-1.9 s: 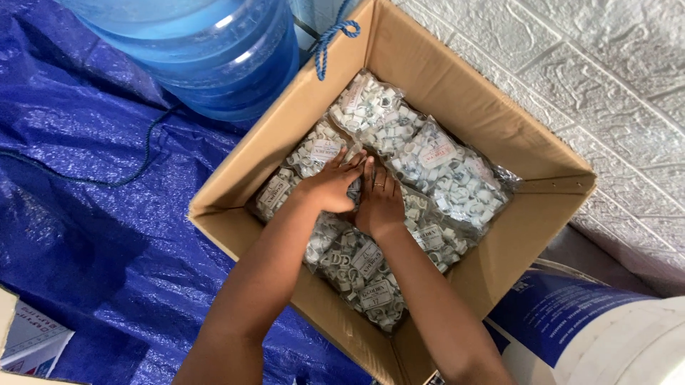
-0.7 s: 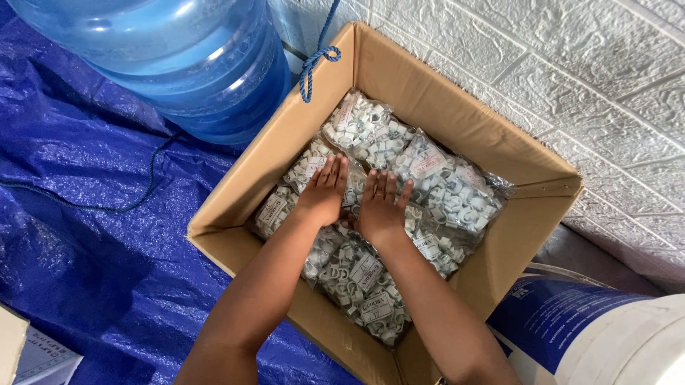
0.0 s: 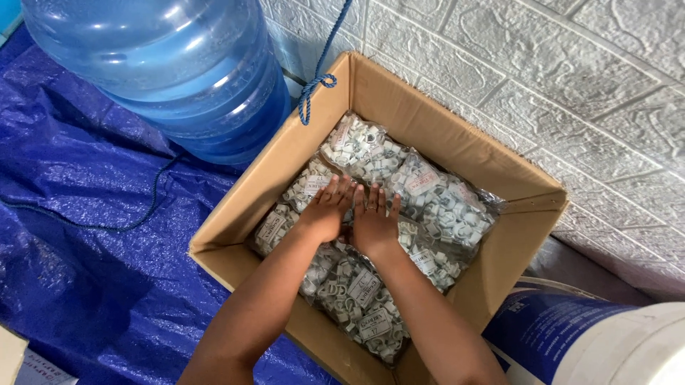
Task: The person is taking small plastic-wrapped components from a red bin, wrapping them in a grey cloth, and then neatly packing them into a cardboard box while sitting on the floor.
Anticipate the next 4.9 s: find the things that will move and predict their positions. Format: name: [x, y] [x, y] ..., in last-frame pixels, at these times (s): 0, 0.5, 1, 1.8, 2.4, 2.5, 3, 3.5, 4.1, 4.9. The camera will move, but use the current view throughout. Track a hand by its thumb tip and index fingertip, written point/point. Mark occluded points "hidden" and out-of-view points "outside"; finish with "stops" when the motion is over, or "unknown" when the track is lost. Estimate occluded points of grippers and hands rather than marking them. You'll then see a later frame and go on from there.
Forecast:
left hand: [339, 232]/[350, 185] [328, 217]/[362, 182] [404, 279]/[433, 224] outside outside outside outside outside outside outside
right hand: [349, 235]/[363, 188] [359, 242]/[384, 194] [421, 298]/[470, 242] outside outside outside outside outside outside outside

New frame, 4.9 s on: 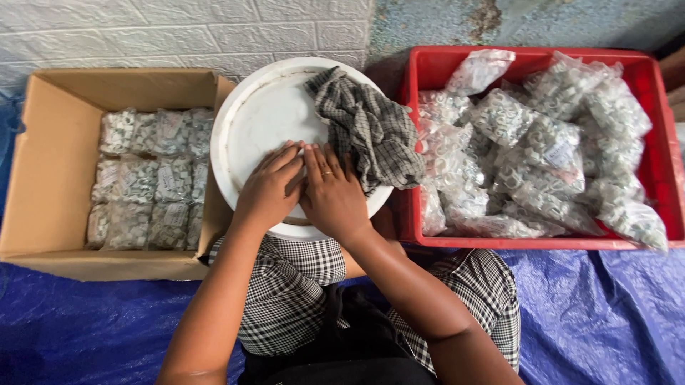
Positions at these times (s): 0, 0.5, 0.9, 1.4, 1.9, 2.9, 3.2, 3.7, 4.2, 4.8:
labelled clear bag of white clips: [555, 151] [555, 151] [555, 151] [555, 151] [555, 151] [568, 164] [554, 164] [555, 158] [439, 153] [338, 164]
left hand: [302, 183]/[305, 161] [302, 187]/[309, 159] [306, 188]/[309, 158] [325, 191]/[326, 157] [481, 192]/[499, 154] [572, 182]/[564, 138] [556, 188]/[559, 140] [537, 184]/[559, 135] [429, 195]/[442, 110] [334, 200]/[327, 131]
right hand: [304, 193]/[308, 148] [304, 197]/[310, 149] [305, 199]/[312, 149] [323, 203]/[327, 151] [464, 205]/[508, 147] [562, 199]/[593, 126] [550, 200]/[576, 130] [549, 192]/[581, 126] [444, 200]/[464, 92] [342, 201]/[328, 113]

